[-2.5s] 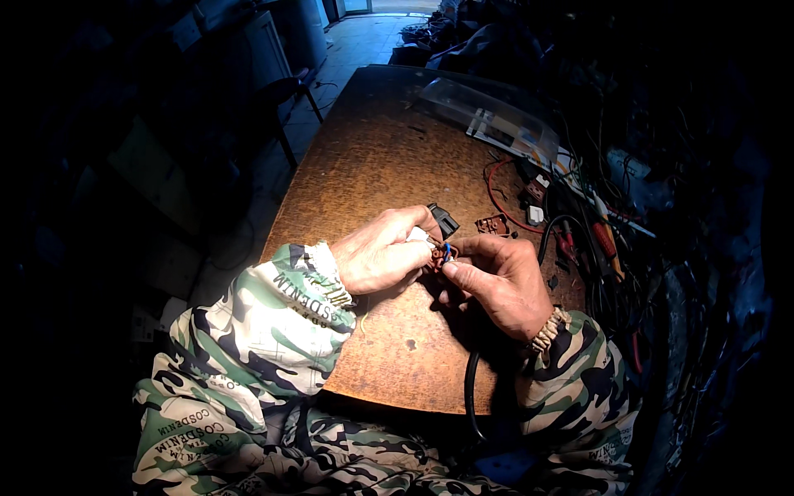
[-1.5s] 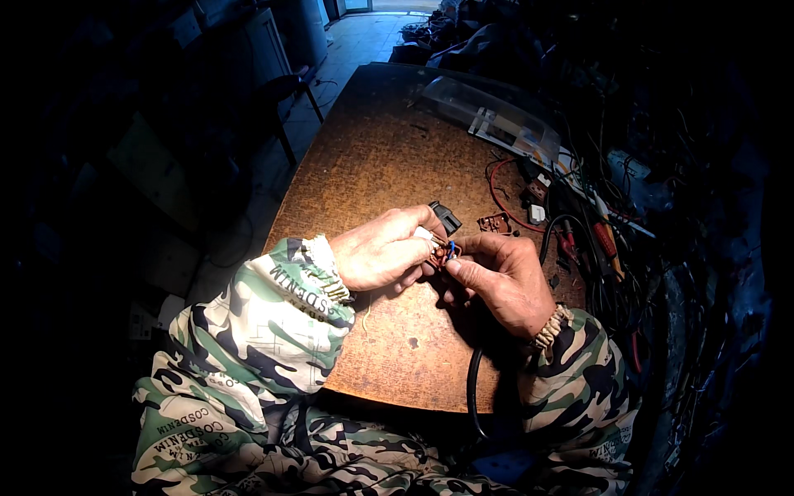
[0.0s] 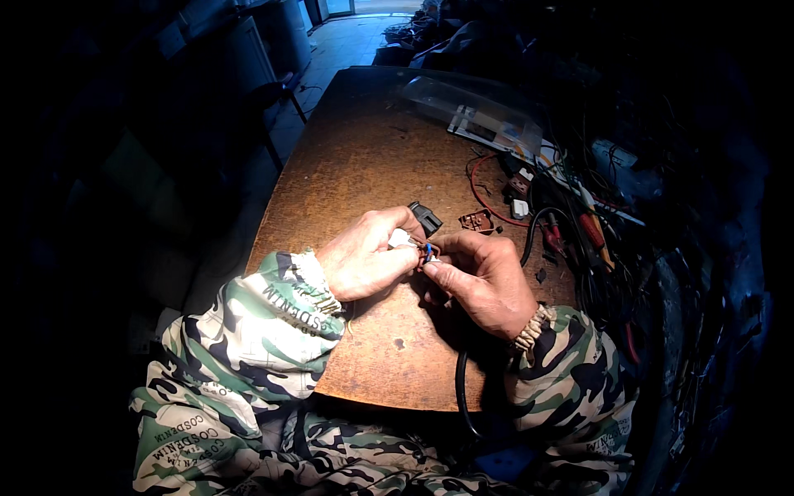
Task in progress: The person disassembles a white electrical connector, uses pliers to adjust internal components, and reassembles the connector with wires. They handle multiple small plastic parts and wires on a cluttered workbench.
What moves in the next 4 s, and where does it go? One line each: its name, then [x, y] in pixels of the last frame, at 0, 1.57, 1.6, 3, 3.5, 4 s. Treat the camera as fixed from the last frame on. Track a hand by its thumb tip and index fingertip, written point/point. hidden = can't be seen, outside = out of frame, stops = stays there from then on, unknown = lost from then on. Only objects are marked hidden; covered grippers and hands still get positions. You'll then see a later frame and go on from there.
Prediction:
opened white connector on black cable: [412, 246] [389, 239] [391, 239] [390, 247] [394, 249] [395, 251]
left hand: [406, 252]/[414, 245] [419, 244]/[401, 245] [420, 246]/[403, 247] [417, 259]/[405, 262] [420, 263]/[407, 264] [421, 267]/[406, 266]
right hand: [426, 266]/[422, 253] [552, 240]/[567, 243] [551, 244]/[565, 246] [536, 226]/[541, 211] [517, 242]/[515, 228] [506, 239]/[506, 227]

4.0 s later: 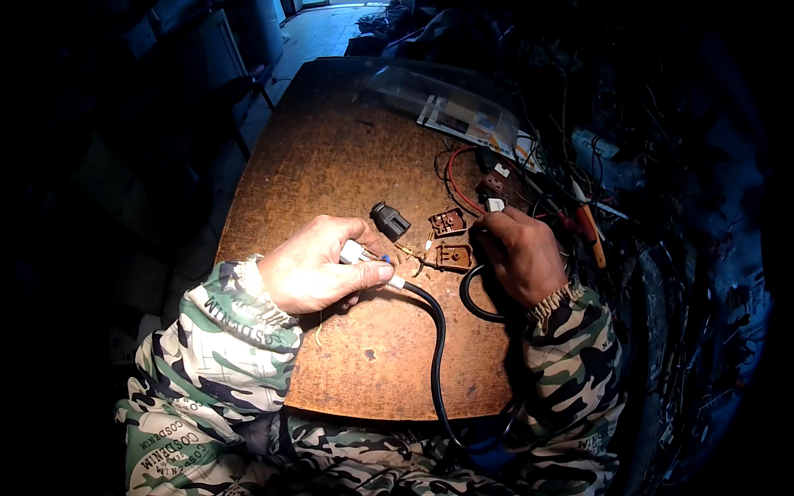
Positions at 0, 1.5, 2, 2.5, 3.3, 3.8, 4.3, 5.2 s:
opened white connector on black cable: [365, 255] [371, 257] [370, 256] [370, 256] [368, 268] [366, 262] [357, 264] [375, 270]
brown plug with white tip: [494, 181] [504, 176] [531, 176] [536, 178] [545, 171] [509, 181] [479, 204] [422, 230]
left hand: [393, 272]/[377, 271] [396, 272]/[381, 269] [395, 272]/[380, 268] [392, 273]/[383, 263] [388, 280]/[379, 259] [386, 276]/[378, 251] [393, 261]/[383, 216] [401, 206]/[404, 228]
right hand: [484, 238]/[484, 225] [515, 193]/[528, 167] [536, 189]/[551, 172] [564, 164]/[545, 184] [573, 154]/[552, 180] [542, 164]/[519, 180] [510, 184]/[484, 203] [460, 215]/[432, 243]

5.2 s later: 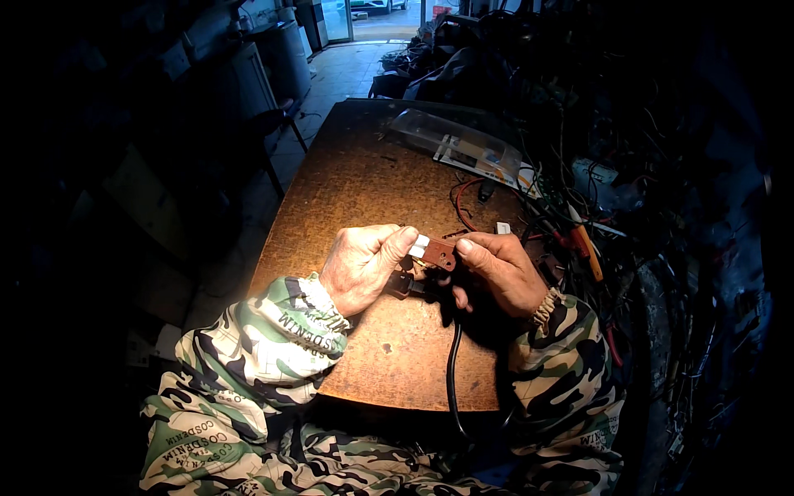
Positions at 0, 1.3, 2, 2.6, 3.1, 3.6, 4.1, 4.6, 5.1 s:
brown plug with white tip: [434, 252] [430, 243] [423, 247] [407, 262] [405, 255] [371, 215] stops
left hand: [417, 233]/[421, 251] [408, 226]/[414, 243] [403, 220]/[407, 246] [398, 228]/[400, 244] [413, 261]/[402, 239] [374, 203]/[376, 209] [381, 213]/[373, 211] stops
right hand: [465, 239]/[443, 263] [461, 245]/[443, 241] [442, 264]/[434, 254] [429, 282]/[423, 273] [423, 282]/[426, 267] [581, 212]/[584, 213] [575, 230]/[577, 225] [576, 229]/[584, 218] [524, 254]/[518, 243]

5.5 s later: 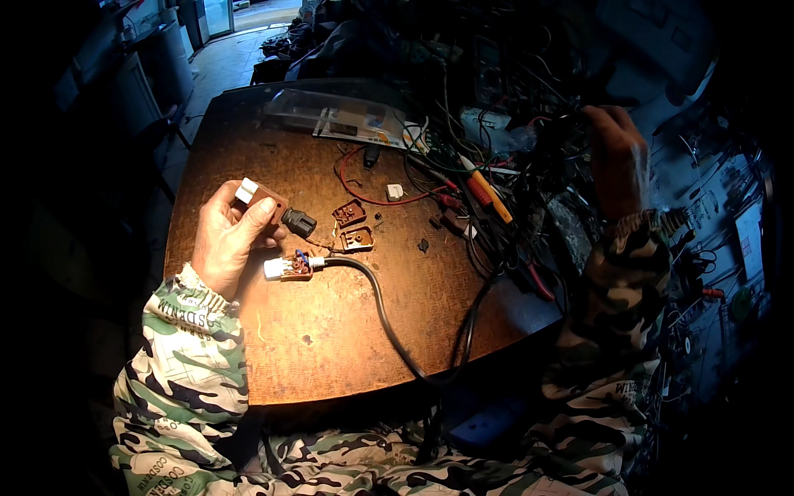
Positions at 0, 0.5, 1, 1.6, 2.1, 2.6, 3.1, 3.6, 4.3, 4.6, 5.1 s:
opened white connector on black cable: [289, 267] [368, 271] stops
brown plug with white tip: [262, 201] [270, 207] [268, 210] [279, 212] [263, 213] [277, 212] [280, 215] [272, 214] [264, 217] [259, 220] [271, 221]
brown plug with white tip: [459, 224] [459, 224] [454, 221] [421, 176] [418, 174] [412, 174] [397, 176] [403, 174] [465, 138] [494, 128] [443, 161]
left hand: [276, 195]/[270, 194] [283, 205]/[274, 198] [280, 212]/[268, 194] [279, 217]/[268, 190] [264, 213]/[255, 193] [274, 217]/[268, 189] [279, 221]/[273, 200] [266, 209]/[258, 194] [257, 209]/[249, 196] [256, 211]/[247, 201] [268, 212]/[263, 189]
right hand: [602, 133]/[594, 114] [538, 206]/[540, 197] [461, 227]/[470, 212] [427, 164]/[419, 183] [437, 149]/[428, 178] [427, 155]/[411, 174] [417, 164]/[403, 164] [421, 158]/[408, 172] [481, 134]/[473, 140] [505, 134]/[503, 133] [447, 160]/[449, 152]

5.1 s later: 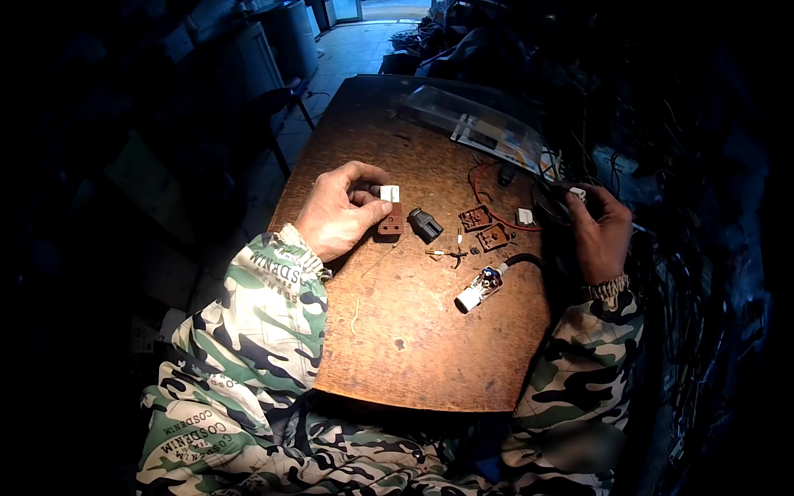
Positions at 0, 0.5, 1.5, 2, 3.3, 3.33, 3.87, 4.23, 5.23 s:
brown plug with white tip: [390, 213] [394, 225] [400, 206] [397, 218] [390, 201] [388, 201] [369, 197] [377, 201] [379, 200]
brown plug with white tip: [568, 195] [551, 196] [537, 187] [552, 191] [548, 202] stops
left hand: [389, 204]/[387, 180] [382, 228]/[391, 211] [389, 202]/[385, 191] [378, 202]/[396, 190] [382, 202]/[377, 192] [382, 203]/[377, 194] [371, 206]/[372, 196] [372, 209]/[372, 195] [456, 299]/[456, 263]
right hand: [572, 196]/[575, 187] [568, 209]/[574, 193] [539, 206]/[549, 193] [569, 206]/[575, 187] [563, 221]/[566, 206] [563, 221]/[565, 207] [539, 239]/[540, 224] [523, 266]/[515, 245] [507, 272]/[505, 260]

